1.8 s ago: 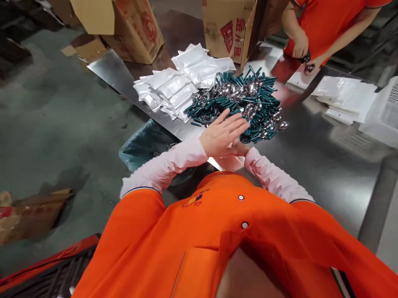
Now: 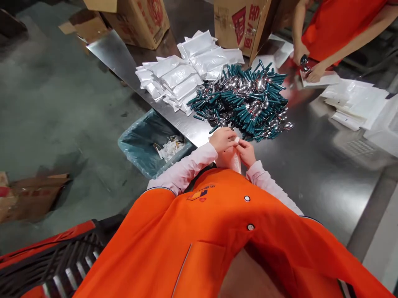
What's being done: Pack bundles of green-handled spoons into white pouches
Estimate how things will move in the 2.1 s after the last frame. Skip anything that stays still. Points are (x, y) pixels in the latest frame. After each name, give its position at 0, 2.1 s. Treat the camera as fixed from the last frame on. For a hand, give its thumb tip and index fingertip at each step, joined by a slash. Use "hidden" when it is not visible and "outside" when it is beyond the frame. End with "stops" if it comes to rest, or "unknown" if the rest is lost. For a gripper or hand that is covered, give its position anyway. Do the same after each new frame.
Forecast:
white pouch: (231, 157) (227, 132)
left hand: (237, 142)/(237, 140) (218, 146)/(218, 134)
right hand: (233, 144)/(232, 144) (247, 126)/(243, 125)

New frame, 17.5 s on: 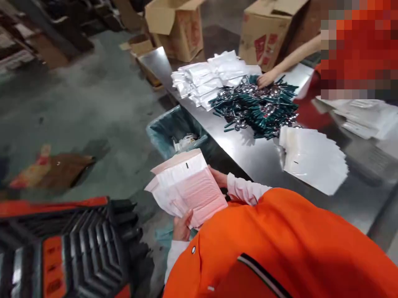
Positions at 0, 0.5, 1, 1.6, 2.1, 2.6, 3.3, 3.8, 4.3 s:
stack of empty white pouches: hidden (258, 144) (293, 174) (298, 163) (296, 156) (296, 147) (300, 151) (297, 147) (297, 147)

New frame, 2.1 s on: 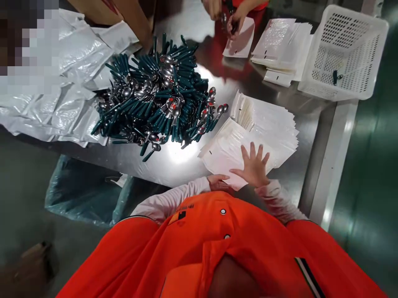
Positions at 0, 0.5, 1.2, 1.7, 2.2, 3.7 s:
stack of empty white pouches: (231, 154) (231, 135) (234, 145) stops
left hand: (228, 179)/(229, 180) (206, 170)/(208, 171) (168, 179)/(177, 183) (103, 160)/(123, 164) (120, 161)/(123, 161) (164, 136)/(162, 122)
right hand: (233, 168)/(243, 147) (224, 159)/(233, 139) (213, 170)/(213, 156) (138, 173)/(136, 159) (189, 133)/(174, 120) (115, 118)/(126, 117)

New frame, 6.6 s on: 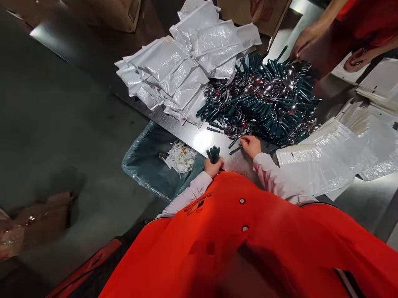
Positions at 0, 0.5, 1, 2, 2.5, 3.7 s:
bundle of green-handled spoons: (214, 157) (221, 148) (213, 143) (245, 160) (259, 167) (262, 160)
white pouch: hidden hidden hidden (301, 172) (297, 184) (309, 172)
left hand: (224, 158)/(219, 160) (234, 145)/(225, 147) (225, 144)/(219, 142) unknown
right hand: (238, 142)/(238, 141) (243, 149)/(245, 151) (240, 154)/(237, 153) (276, 159)/(276, 157) (273, 175)/(275, 171) (274, 165)/(270, 163)

